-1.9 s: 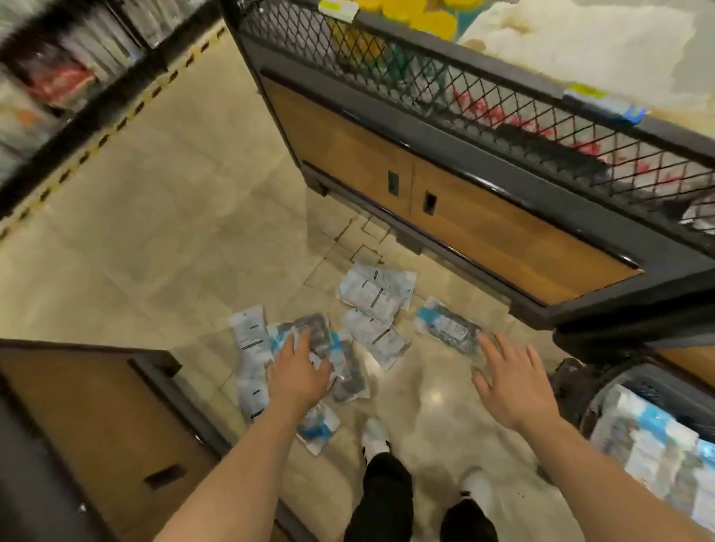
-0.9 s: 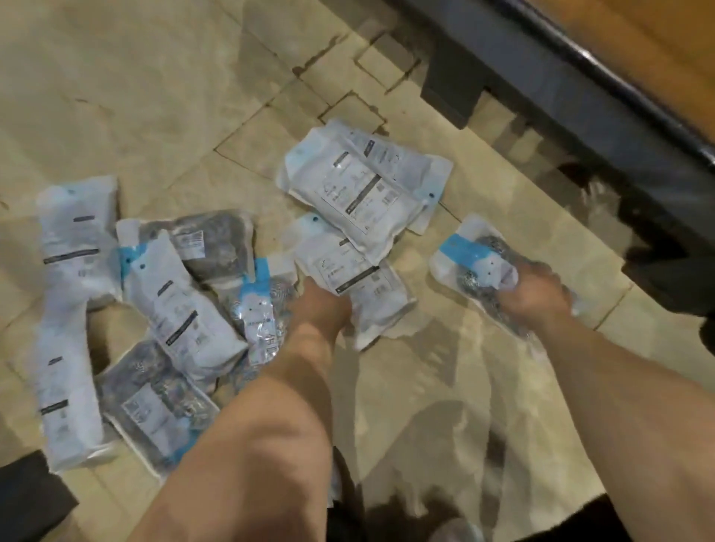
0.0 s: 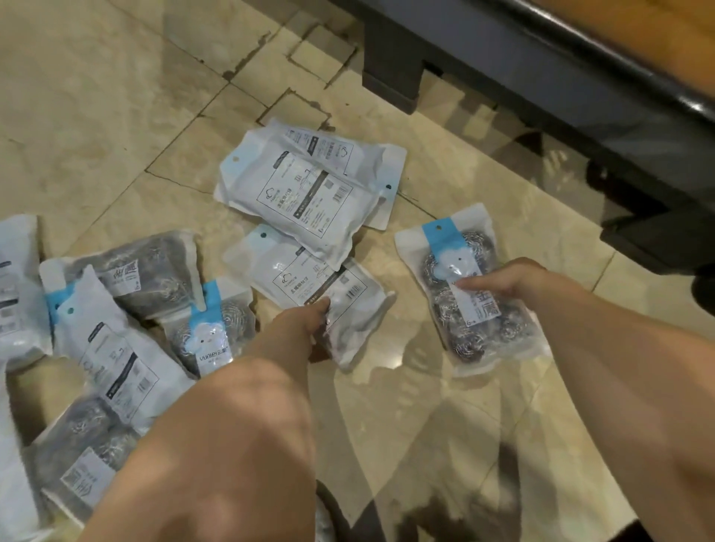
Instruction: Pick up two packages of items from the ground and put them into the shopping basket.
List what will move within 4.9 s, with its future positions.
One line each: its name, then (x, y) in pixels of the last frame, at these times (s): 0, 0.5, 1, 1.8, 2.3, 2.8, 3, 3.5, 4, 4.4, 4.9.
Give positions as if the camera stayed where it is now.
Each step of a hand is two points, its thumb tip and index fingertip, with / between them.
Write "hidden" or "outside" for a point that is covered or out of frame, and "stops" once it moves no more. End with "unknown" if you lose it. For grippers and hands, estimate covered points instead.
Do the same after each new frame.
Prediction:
clear and blue scourer pack: (471, 291) (438, 252) hidden hidden hidden hidden hidden outside outside stops
white scourer pack: (311, 291) (271, 303) hidden hidden hidden hidden hidden outside outside stops
black shopping basket: outside outside outside outside outside outside outside outside outside outside (672, 391)
left hand: (330, 295)/(317, 321) (307, 319)/(306, 319) unknown
right hand: (442, 293)/(479, 292) (427, 258)/(471, 254) unknown

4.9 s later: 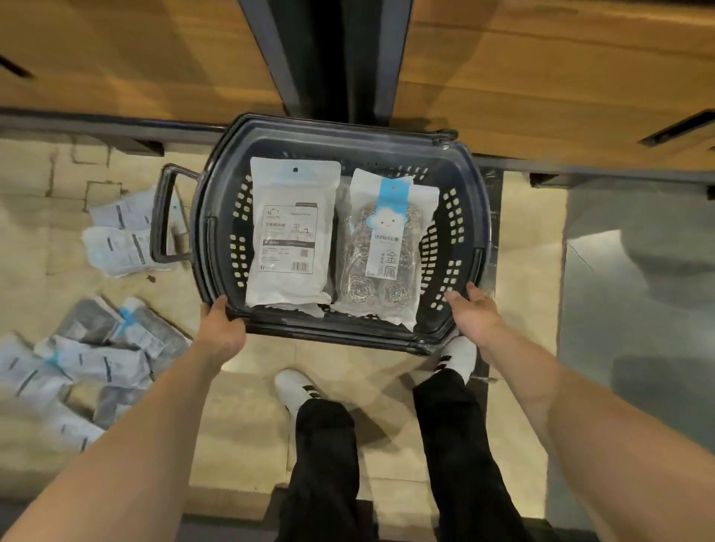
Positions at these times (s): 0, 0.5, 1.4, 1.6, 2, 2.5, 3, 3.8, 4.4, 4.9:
clear and blue scourer pack: (117, 405) (117, 405) (117, 405) (117, 405) (117, 405) (146, 404) (115, 409) outside outside (112, 429)
clear and blue scourer pack: (153, 335) (153, 335) (153, 335) (153, 335) (153, 335) (155, 338) (121, 315) outside (322, 518) (608, 506)
black shopping basket: (341, 232) (304, 230) stops
left hand: (232, 321)/(221, 299) (175, 330)/(176, 302) (55, 448)/(57, 444) (94, 435)/(96, 434) (140, 413)/(147, 424) (160, 403)/(168, 421) (113, 403)/(130, 408) outside unknown
right hand: (448, 287)/(467, 282) (371, 276)/(409, 267) (67, 358)/(71, 333) (85, 353)/(92, 331) (147, 349)/(165, 321) (150, 355)/(164, 336) (122, 326)/(134, 311) outside outside/(446, 518) outside/(651, 511)

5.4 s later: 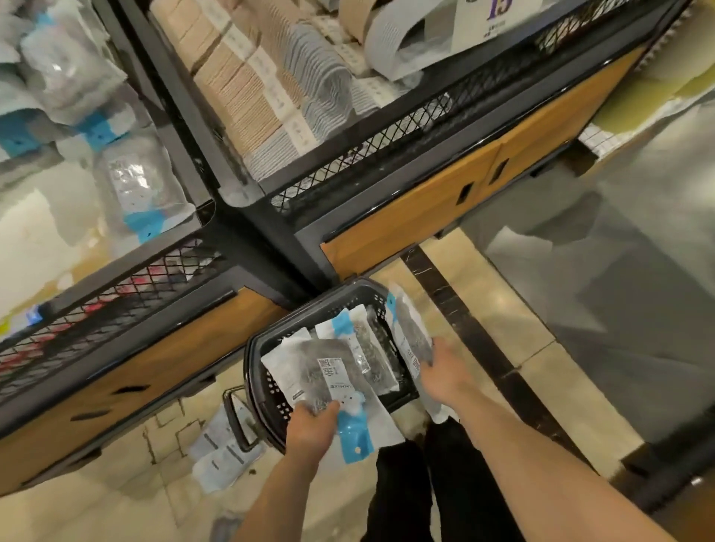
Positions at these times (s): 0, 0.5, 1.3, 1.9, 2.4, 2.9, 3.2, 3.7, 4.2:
clear and blue scourer pack: (335, 397) (348, 344) (391, 317) (382, 319) (365, 326) stops
clear and blue scourer pack: (413, 344) (378, 308) hidden hidden hidden hidden hidden hidden hidden
left hand: (336, 403)/(325, 409) (350, 362)/(341, 364) (389, 355)/(378, 351) (360, 373)/(354, 372) (293, 403)/(291, 404) (222, 529)/(217, 535) outside outside outside
right hand: (423, 361)/(427, 347) (395, 346)/(397, 315) (403, 330)/(406, 307) (399, 358)/(392, 335) (373, 347)/(371, 338) (251, 407)/(242, 394) (210, 504)/(197, 494) outside outside

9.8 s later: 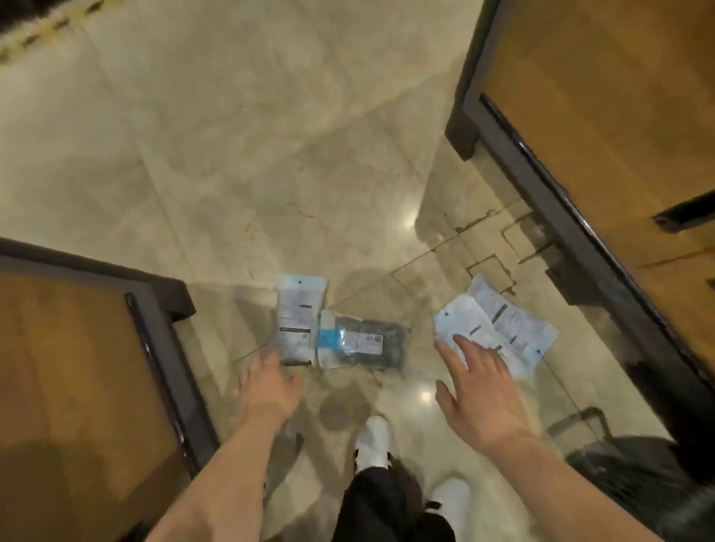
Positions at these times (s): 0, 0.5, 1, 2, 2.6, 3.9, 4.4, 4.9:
white scourer pack: (299, 318) (299, 318) (299, 322) outside hidden outside outside outside
clear and blue scourer pack: (363, 342) (355, 340) (360, 338) hidden hidden hidden outside outside
left hand: (296, 371)/(282, 346) (286, 349)/(274, 344) (310, 336)/(284, 342) unknown
right hand: (439, 380)/(440, 341) (363, 344)/(372, 313) (363, 346)/(374, 323) unknown

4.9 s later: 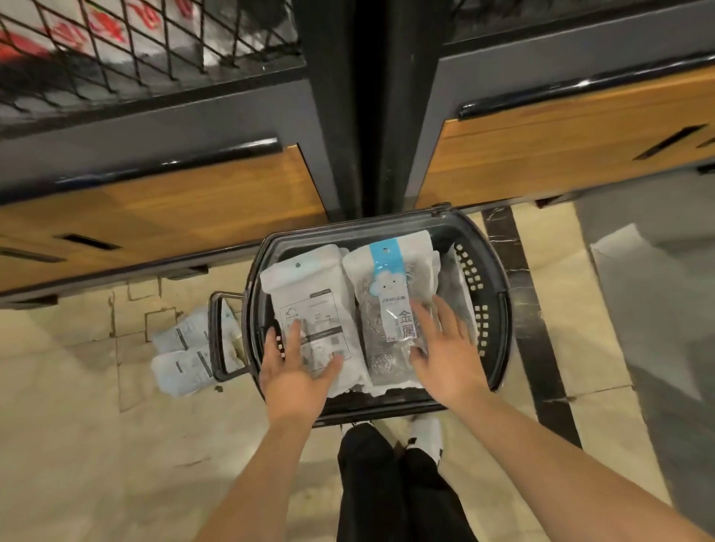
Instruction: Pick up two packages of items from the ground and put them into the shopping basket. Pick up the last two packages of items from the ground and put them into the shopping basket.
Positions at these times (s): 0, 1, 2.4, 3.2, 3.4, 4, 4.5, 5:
white scourer pack: (184, 370) (184, 370) (192, 366) (135, 386) (66, 423) outside outside (295, 503)
white scourer pack: (188, 333) (188, 333) (192, 328) (165, 326) (124, 345) outside (451, 509) (610, 427)
left hand: (339, 354)/(295, 319) (247, 382)/(223, 351) (183, 378)/(198, 389) (103, 382)/(111, 391) (16, 422)/(40, 428) outside outside (250, 497)/(270, 489)
right hand: (414, 345)/(413, 297) (365, 368)/(353, 327) (187, 347)/(183, 324) (144, 344)/(149, 322) (91, 367)/(103, 335) outside outside (661, 492)/(693, 420)

